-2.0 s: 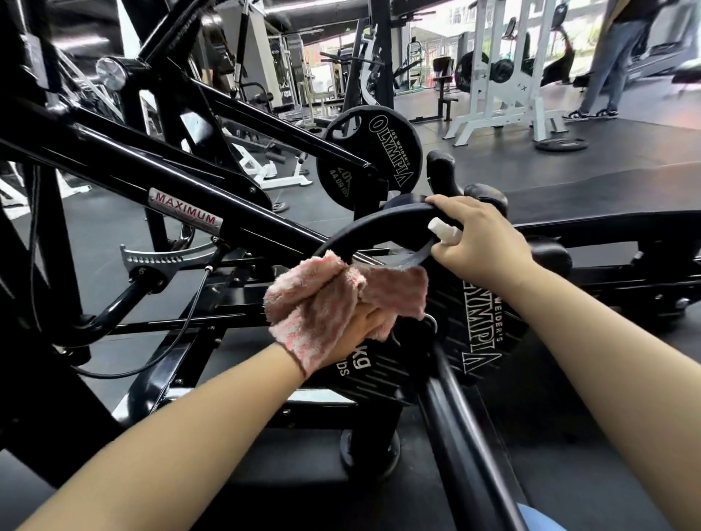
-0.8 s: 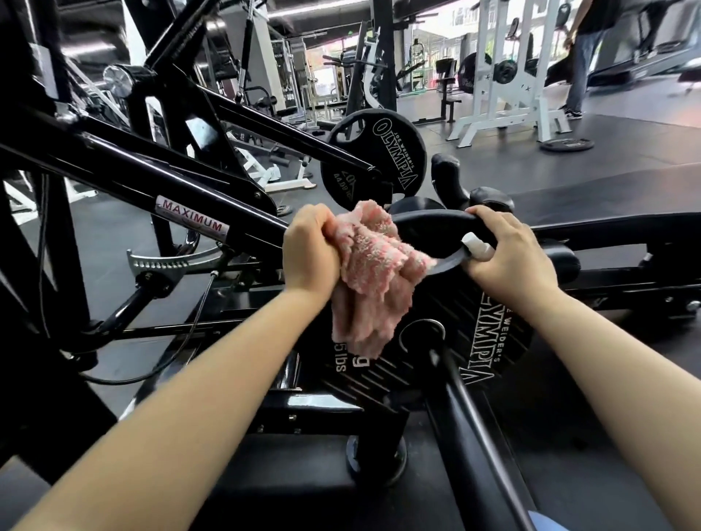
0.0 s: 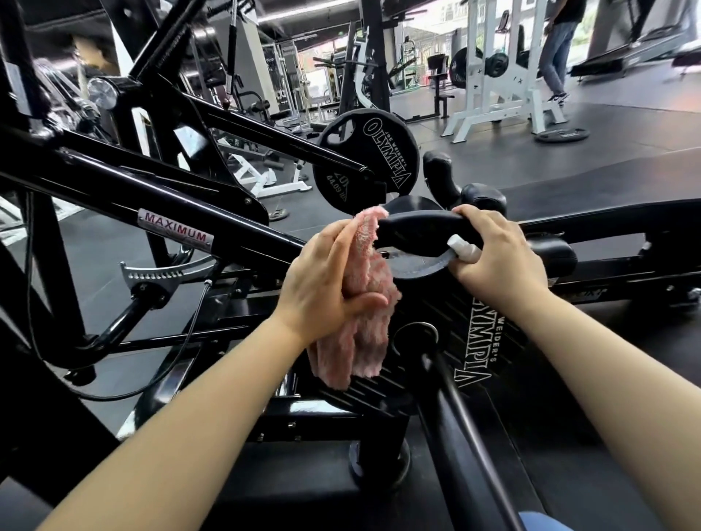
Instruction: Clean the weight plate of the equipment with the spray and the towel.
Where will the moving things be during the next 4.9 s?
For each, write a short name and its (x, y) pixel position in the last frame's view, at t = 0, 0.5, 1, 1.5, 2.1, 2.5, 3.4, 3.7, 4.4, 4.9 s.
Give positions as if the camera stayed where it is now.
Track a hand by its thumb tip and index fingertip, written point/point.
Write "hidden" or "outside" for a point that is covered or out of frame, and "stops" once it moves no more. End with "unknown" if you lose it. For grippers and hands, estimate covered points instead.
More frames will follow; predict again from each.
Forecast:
pink striped towel: (361, 301) (336, 326) (365, 301) (363, 340) (342, 265) (351, 296) (356, 281) (377, 258) (345, 342) (340, 282)
clear spray bottle with white nozzle: (478, 258) (481, 257) (486, 263) (494, 272) (432, 265) (447, 269) (466, 253) stops
left hand: (398, 293)/(361, 224) (317, 300)/(304, 267) (381, 251)/(368, 207) (377, 337)/(409, 315) (342, 235)/(331, 201) (324, 294)/(319, 245) (363, 252)/(349, 223) (420, 282)/(427, 249) (338, 361)/(365, 342) (350, 256)/(339, 224)
right hand: (454, 250)/(458, 202) (457, 248)/(459, 201) (465, 253)/(475, 214) (472, 265)/(484, 220) (385, 258)/(375, 196) (400, 272)/(386, 213) (446, 237)/(440, 197) (442, 242)/(440, 199) stops

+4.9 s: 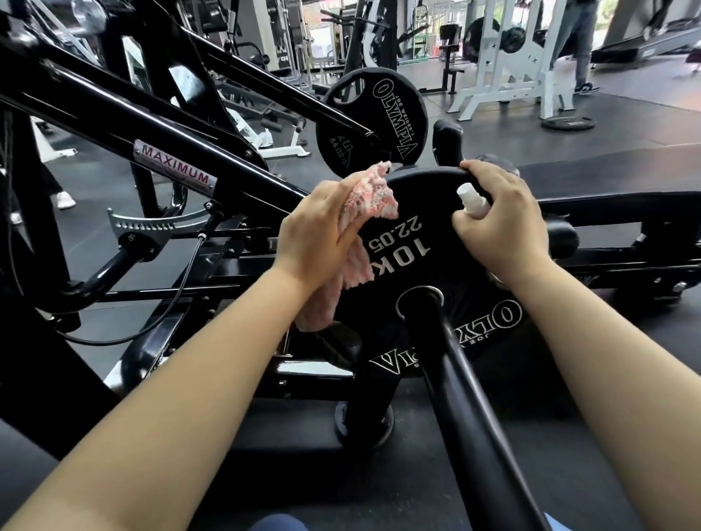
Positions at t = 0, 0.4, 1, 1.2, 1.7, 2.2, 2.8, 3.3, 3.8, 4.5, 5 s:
pink striped towel: (353, 235) (312, 306) (316, 233) (341, 238) (321, 343) (354, 230) (315, 288) (266, 293) (345, 212) (353, 256) (309, 338)
clear spray bottle with white nozzle: (482, 219) (482, 220) (486, 225) (495, 235) (497, 233) (434, 244) (460, 238) (500, 212) (481, 223) (488, 228) (490, 220)
left hand: (367, 208)/(357, 173) (310, 289)/(291, 266) (339, 232)/(332, 200) (383, 252)/(398, 218) (359, 365)/(390, 337) (349, 208)/(345, 167) (309, 280)/(299, 240) (258, 270)/(236, 248) (381, 204)/(393, 168) (403, 274)/(421, 250) (324, 336)/(345, 325)
right hand: (464, 206)/(465, 159) (468, 206)/(467, 157) (469, 212)/(479, 167) (478, 217)/(492, 172) (485, 219)/(500, 166) (376, 230)/(373, 180) (406, 216)/(402, 167) (492, 199)/(489, 149) (468, 211)/(478, 162) (466, 214)/(480, 161) (476, 212)/(482, 160)

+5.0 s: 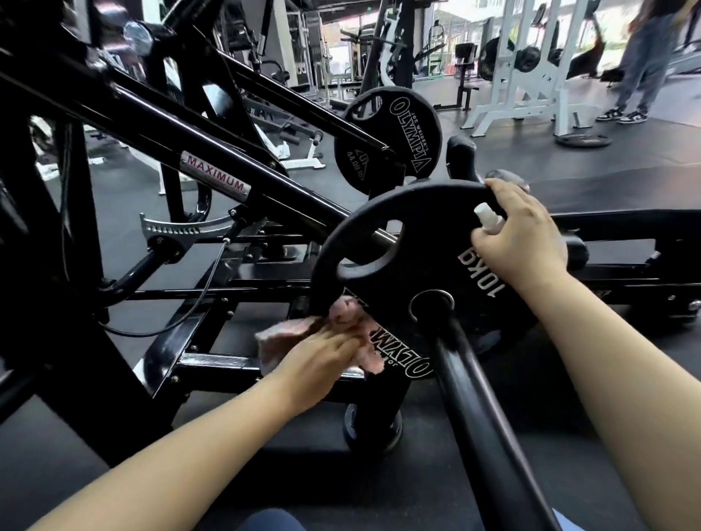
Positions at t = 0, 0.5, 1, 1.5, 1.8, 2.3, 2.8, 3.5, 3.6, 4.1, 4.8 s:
pink striped towel: (329, 334) (390, 235) (298, 349) (365, 222) (375, 234) (379, 275) (351, 290) (375, 310) (352, 263) (373, 273) (393, 311)
clear spray bottle with white nozzle: (498, 230) (494, 246) (473, 239) (467, 236) (470, 240) (472, 240) (464, 243) (444, 246) (446, 246) (453, 244) (451, 246)
left hand: (342, 332)/(361, 324) (387, 232)/(397, 185) (284, 318)/(286, 308) (381, 220)/(377, 190) (402, 256)/(403, 212) (398, 207)/(390, 201) (342, 267)/(330, 226) (356, 288)/(337, 280) (375, 259)/(355, 253) (377, 294)/(380, 269) (383, 280)/(380, 266)
right hand: (486, 222)/(492, 175) (442, 213)/(451, 168) (438, 223)/(451, 173) (442, 223)/(452, 170) (440, 227)/(450, 171) (438, 222)/(454, 168) (417, 227)/(418, 179) (406, 232)/(407, 182) (406, 232)/(407, 181) (411, 231)/(412, 179) (413, 231)/(414, 178)

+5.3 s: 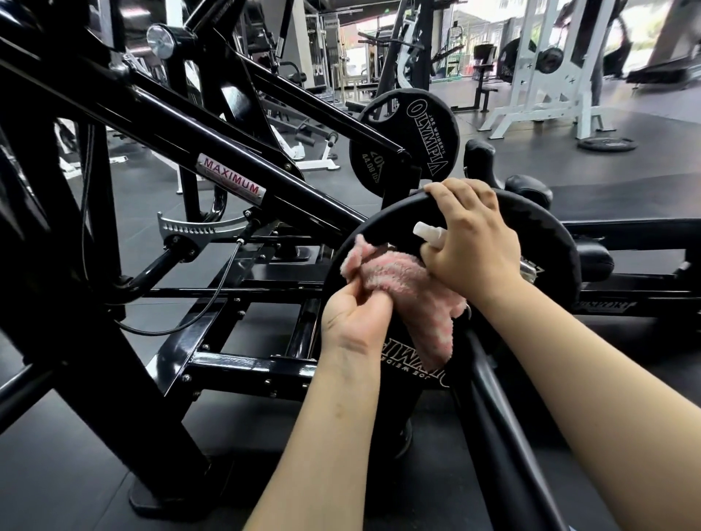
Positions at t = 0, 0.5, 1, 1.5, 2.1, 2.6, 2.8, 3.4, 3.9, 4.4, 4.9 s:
pink striped towel: (407, 290) (351, 243) (370, 248) (369, 249) (334, 306) (401, 220) (378, 323) (434, 257) (356, 282) (440, 262) (365, 299)
clear spray bottle with white nozzle: (473, 251) (475, 253) (476, 253) (479, 239) (548, 259) (506, 255) (505, 254) (533, 266) (562, 287) (514, 255) (512, 256)
left hand: (381, 275)/(379, 260) (395, 237)/(383, 194) (370, 269)/(398, 200) (357, 272)/(348, 225) (321, 295)/(320, 286) (425, 263)/(433, 227) (363, 351)/(399, 332) (421, 265)/(442, 226) (342, 286)/(321, 249) (471, 201)/(461, 176) (346, 279)/(342, 254)
right hand: (433, 237)/(435, 182) (422, 231)/(432, 185) (421, 228)/(436, 182) (457, 230)/(458, 178) (532, 242)/(553, 195) (465, 236)/(471, 179) (467, 237)/(474, 178) (512, 250)/(548, 201) (544, 269)/(578, 226) (468, 219)/(492, 176) (471, 226)/(499, 176)

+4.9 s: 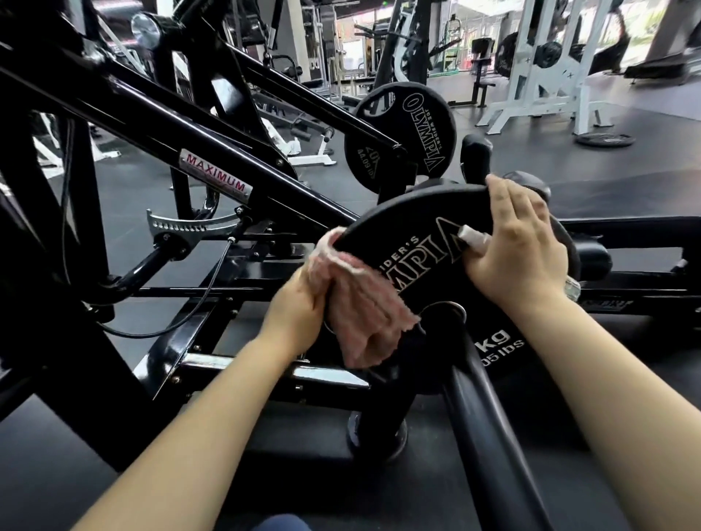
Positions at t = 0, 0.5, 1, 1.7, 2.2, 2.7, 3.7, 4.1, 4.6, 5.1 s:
pink striped towel: (356, 301) (369, 284) (411, 228) (344, 302) (334, 257) (445, 222) (324, 364) (121, 340) outside (23, 410)
clear spray bottle with white nozzle: (509, 257) (508, 259) (522, 269) (533, 275) (532, 277) (545, 286) (541, 263) (329, 284) (174, 368) (64, 423)
black 10 kg Olympia weight plate: (442, 298) (441, 297) (439, 297) (441, 298) (443, 298) (442, 296) (442, 300) (444, 317) (444, 317) hidden
left hand: (336, 282)/(333, 255) (341, 241)/(333, 245) (456, 241)/(456, 203) (343, 303)/(336, 258) (335, 213)/(350, 214) (475, 179)/(464, 181) (305, 334)/(320, 335) (105, 316)/(102, 323) outside outside
right hand: (467, 226)/(496, 174) (472, 229)/(514, 179) (487, 234)/(538, 184) (486, 243)/(538, 186) (488, 244)/(542, 188) (502, 253)/(548, 204) (514, 240)/(553, 203) (262, 252)/(287, 268) (79, 284)/(100, 352) (37, 346)/(25, 399)

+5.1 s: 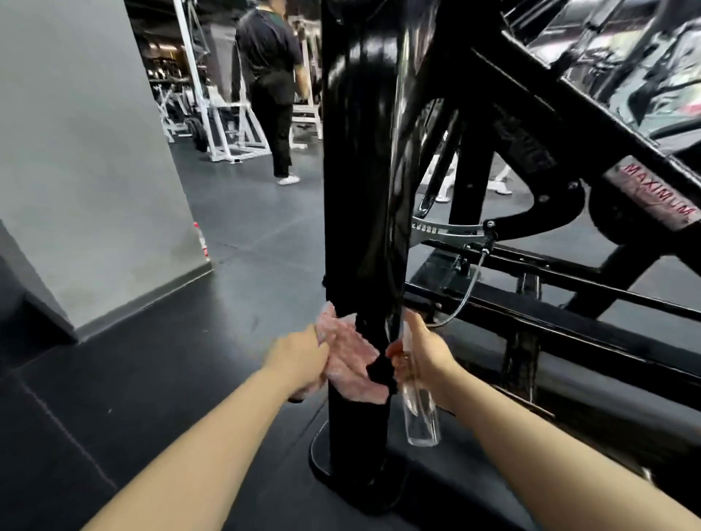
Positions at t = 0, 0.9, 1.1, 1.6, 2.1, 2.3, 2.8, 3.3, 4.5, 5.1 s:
pink striped towel: (348, 356) (204, 360) (195, 357) (237, 370) (285, 365) (309, 321) (337, 341) (339, 352) (340, 340) (329, 342)
clear spray bottle with white nozzle: (416, 392) (369, 390) (371, 402) (357, 438) (363, 417) (403, 372) (380, 406) (376, 383) (365, 377) (357, 391)
left hand: (322, 336)/(314, 333) (180, 337)/(194, 346) (172, 335)/(185, 346) (221, 337)/(240, 334) (276, 333)/(280, 329) (273, 305)/(253, 285) (344, 348)/(307, 320) (351, 346)/(351, 335) (349, 345)/(352, 348) (307, 350)/(334, 369)
right hand: (399, 308)/(389, 355) (359, 323)/(346, 357) (357, 332)/(343, 369) (321, 347)/(312, 393) (326, 368)/(332, 370) (363, 326)/(375, 337) (345, 379)/(332, 356) (353, 356)/(339, 338) (342, 342)/(341, 331) (330, 335)/(332, 331)

